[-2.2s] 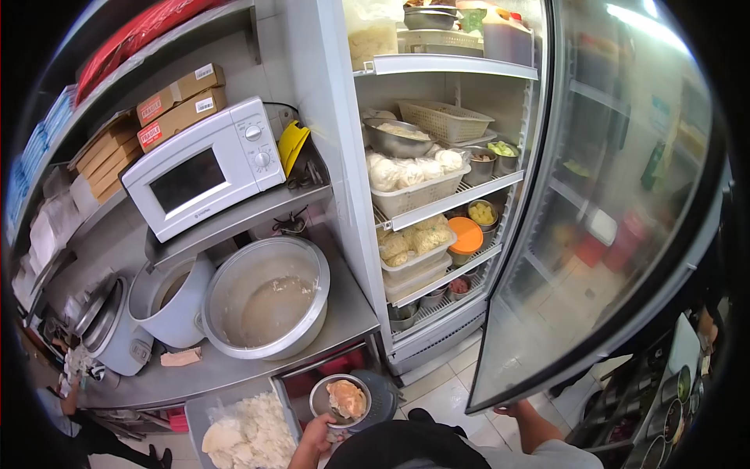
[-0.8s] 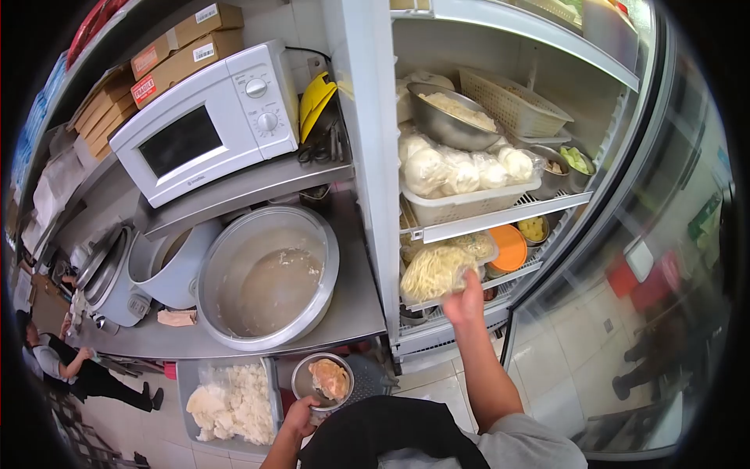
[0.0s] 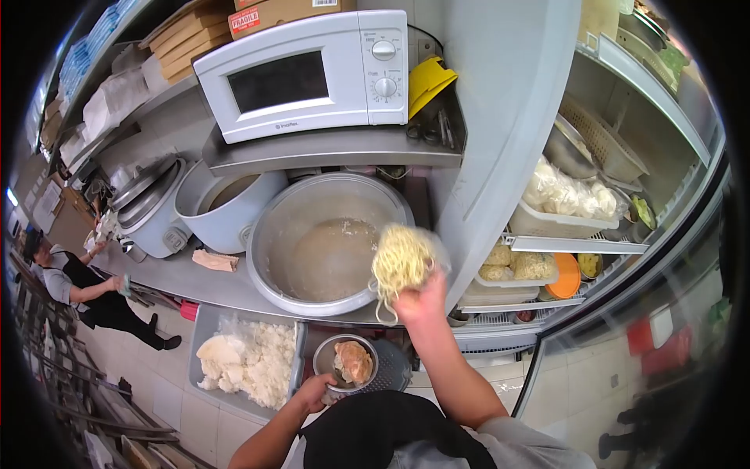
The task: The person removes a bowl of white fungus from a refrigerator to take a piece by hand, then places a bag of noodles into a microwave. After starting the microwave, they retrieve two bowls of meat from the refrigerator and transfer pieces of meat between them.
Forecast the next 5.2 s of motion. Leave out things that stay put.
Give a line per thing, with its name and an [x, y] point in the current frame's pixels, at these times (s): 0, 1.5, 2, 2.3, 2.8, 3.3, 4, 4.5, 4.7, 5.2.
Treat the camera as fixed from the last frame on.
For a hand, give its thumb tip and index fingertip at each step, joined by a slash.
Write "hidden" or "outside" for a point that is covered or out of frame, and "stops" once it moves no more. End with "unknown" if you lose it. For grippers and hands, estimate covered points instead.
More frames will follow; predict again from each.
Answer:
small steel bowl with raw chicken: [346, 362] [316, 362] [313, 363] [264, 337] [237, 282] stops
plastic bag of yellow noodles: [407, 263] [371, 173] [381, 267] [374, 263] [376, 263] [386, 262] [385, 254] [394, 255] [417, 278] [411, 351]
piece of white fungus: hidden hidden [314, 398] [274, 373] [248, 312] hidden hidden hidden hidden hidden
left hand: [334, 380]/[343, 381] [312, 380]/[322, 380] [311, 383]/[318, 383] [268, 356]/[275, 355] [237, 291]/[246, 298] [263, 297]/[264, 296] [363, 330]/[372, 301] [406, 312]/[419, 296] [391, 275]/[402, 264] [390, 347]/[392, 328]
right hand: [428, 250]/[409, 237] [380, 147]/[357, 132] [349, 252]/[344, 242] [349, 241]/[337, 238] [356, 243]/[344, 239] [366, 245]/[357, 240] [378, 236]/[363, 229] [412, 254]/[396, 249] [409, 254]/[394, 250] [420, 333]/[406, 331]

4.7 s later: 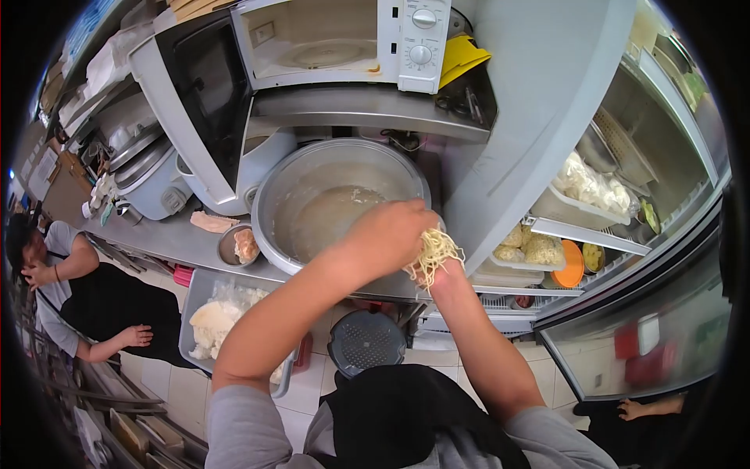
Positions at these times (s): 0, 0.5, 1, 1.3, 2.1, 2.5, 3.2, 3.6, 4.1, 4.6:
plastic bag of yellow noodles: [434, 250] [421, 324] [415, 345] [396, 338] [365, 349] [366, 347] [377, 343] [349, 310] [306, 45] [326, 36]
white microwave door: [199, 106] [199, 106] [199, 106] [199, 106] [199, 106] [199, 106] [199, 106] [199, 106] [199, 106] [238, 80]
left hand: [421, 242]/[432, 231] [407, 319]/[408, 299] [411, 346]/[408, 339] [378, 331]/[373, 320] [357, 354]/[350, 348] [354, 346]/[352, 346] [356, 346]/[354, 347] [406, 308]/[402, 310] [228, 231]/[195, 205] [269, 199]/[230, 163]
right hand: [428, 224]/[413, 220] [434, 307]/[419, 304] [424, 346]/[423, 348] [410, 332]/[414, 340] [376, 348]/[380, 351] [377, 344]/[380, 345] [395, 340]/[396, 342] [390, 311]/[390, 302] [321, 40]/[326, 30] [350, 15]/[351, 20]

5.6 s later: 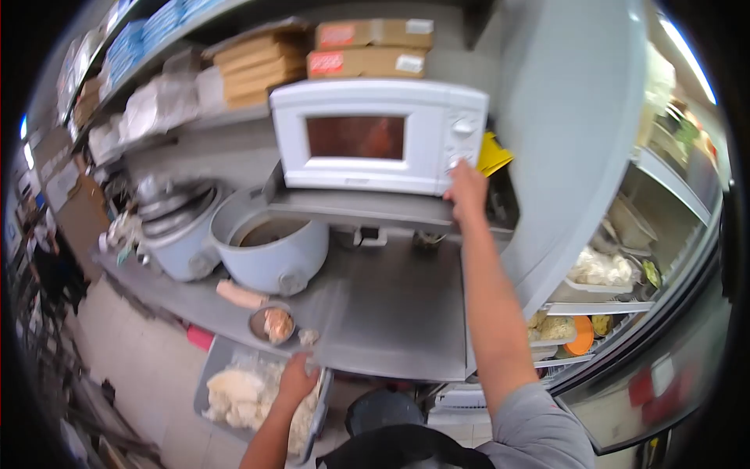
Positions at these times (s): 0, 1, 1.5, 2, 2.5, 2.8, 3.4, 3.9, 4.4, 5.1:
piece of white fungus: [308, 337] [323, 352] [384, 405] [416, 410] [409, 416] [415, 411] hidden hidden [428, 406] [444, 393]
steel bowl with dark meat pieces: hidden hidden hidden [660, 116] [660, 116] [660, 116] [660, 116] [660, 114] [657, 111] [710, 169]
left hand: [318, 371]/[311, 354] [319, 344]/[324, 338] [384, 385]/[392, 398] [415, 392]/[424, 403] [407, 398]/[417, 409] [414, 393]/[423, 402] [410, 400]/[419, 408] [421, 394]/[430, 402] [423, 393]/[433, 400] [445, 374]/[454, 384]
right hand: [461, 160]/[450, 175] [412, 407]/[414, 409] [455, 418]/[455, 419] [566, 359]/[559, 354] [577, 374]/[567, 364] [701, 216]/[698, 211] [687, 109]/[684, 99] [672, 112]/[669, 108] [666, 113]/[673, 120] unknown

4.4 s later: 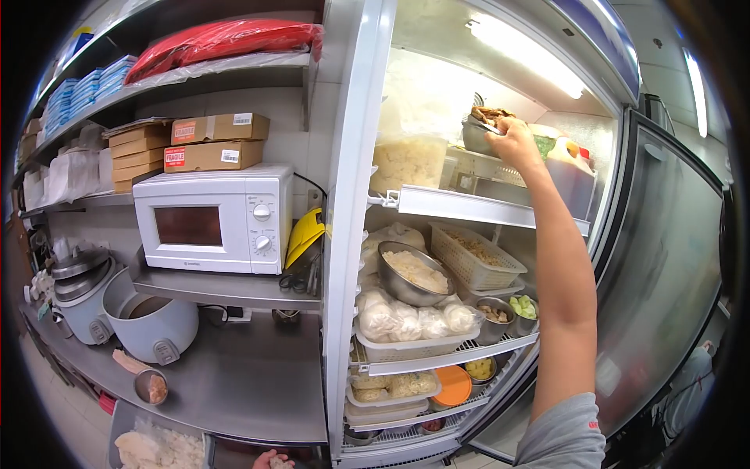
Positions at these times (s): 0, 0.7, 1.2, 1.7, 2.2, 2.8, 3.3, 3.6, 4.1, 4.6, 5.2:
piece of white fungus: [281, 463] [283, 449] [217, 424] [215, 427] [221, 422] [206, 385] [217, 415] [216, 426] [222, 435] [228, 431] hidden
steel bowl heaped with sliced meat: [487, 121] [536, 141] [270, 410] [240, 408] [245, 404] [237, 370] [277, 376] [286, 390] [268, 386] stops
steel bowl with dark meat pieces: [482, 140] [522, 170] [246, 413] [239, 419] [246, 412] stops
left hand: [272, 450]/[284, 457] [280, 432]/[290, 442] [216, 405]/[225, 416] [215, 410]/[222, 417] [220, 405]/[227, 411] [207, 366]/[214, 374] [219, 398]/[223, 408] [218, 409]/[223, 420] [224, 419]/[228, 427] [228, 417]/[232, 422] [227, 414]/[231, 421]
right hand: [487, 137]/[502, 140] [580, 179]/[584, 182] [275, 454]/[273, 439] [247, 437]/[248, 429] [281, 410]/[281, 408] [260, 367]/[265, 371] [294, 384]/[295, 385] [300, 398]/[298, 398] [248, 418]/[246, 416] [248, 415]/[240, 412] [248, 410]/[242, 408]

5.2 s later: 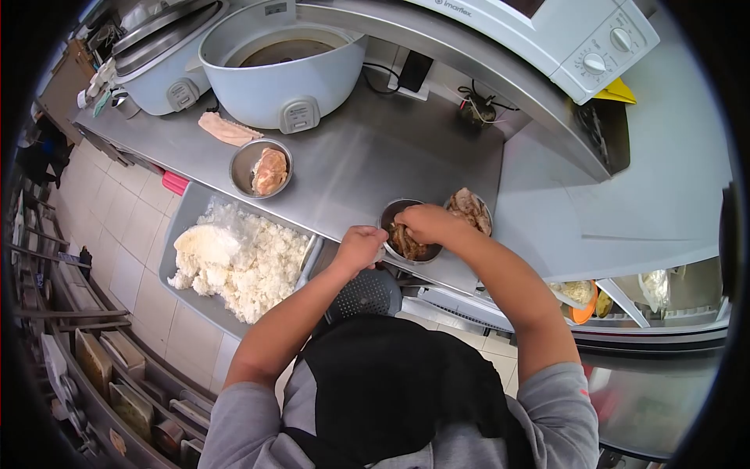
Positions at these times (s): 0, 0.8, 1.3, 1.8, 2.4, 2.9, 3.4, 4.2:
piece of white fungus: hidden hidden hidden [375, 252] [373, 253] [372, 254] [372, 254] [347, 248]
steel bowl heaped with sliced meat: [469, 213] [469, 213] [469, 213] [469, 213] [469, 213] [469, 213] [469, 213] [506, 294]
browned piece of meat: hidden hidden [420, 218] [430, 192] [403, 206] stops
pale slice of meat: hidden hidden hidden hidden [466, 222] [465, 224] [414, 247] [414, 247]
left hand: [387, 235]/[387, 244] [388, 237]/[388, 249] [383, 231]/[384, 242] [381, 231]/[382, 241] [383, 231]/[382, 240] [383, 232]/[383, 239] [383, 230]/[382, 238] [360, 230]/[357, 234]
right hand: [413, 232]/[403, 225] [421, 258]/[425, 246] [422, 227]/[424, 219] [434, 207]/[442, 208] [456, 239]/[467, 237] [468, 224]/[475, 222] [465, 231]/[467, 232] [499, 337]/[507, 329]

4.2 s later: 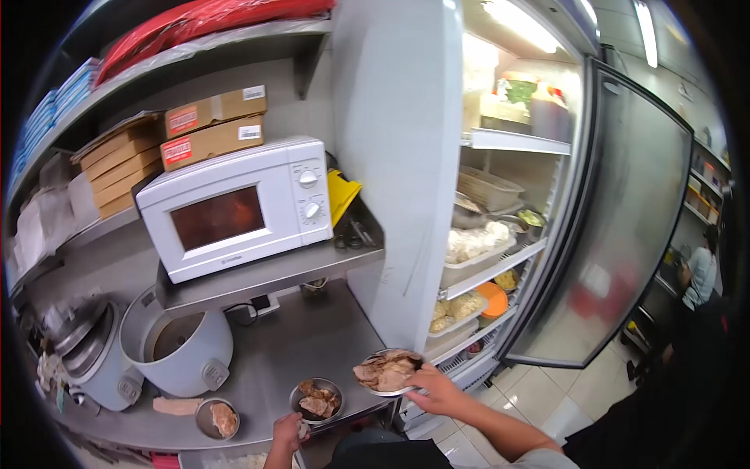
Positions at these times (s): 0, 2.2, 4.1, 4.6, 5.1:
glass refrigerator door: [615, 234] [600, 263] [588, 312] [572, 340] [500, 334]
piece of white fungus: [304, 430] hidden outside outside [241, 465]
left hand: [300, 415]/[302, 418] [427, 410]/[427, 418] outside [327, 465]/outside [222, 443]/[241, 453]
right hand: [409, 393]/[409, 385] [662, 265]/[662, 267] [670, 360]/[663, 361] [505, 436]/[499, 441] [339, 395]/[343, 395]

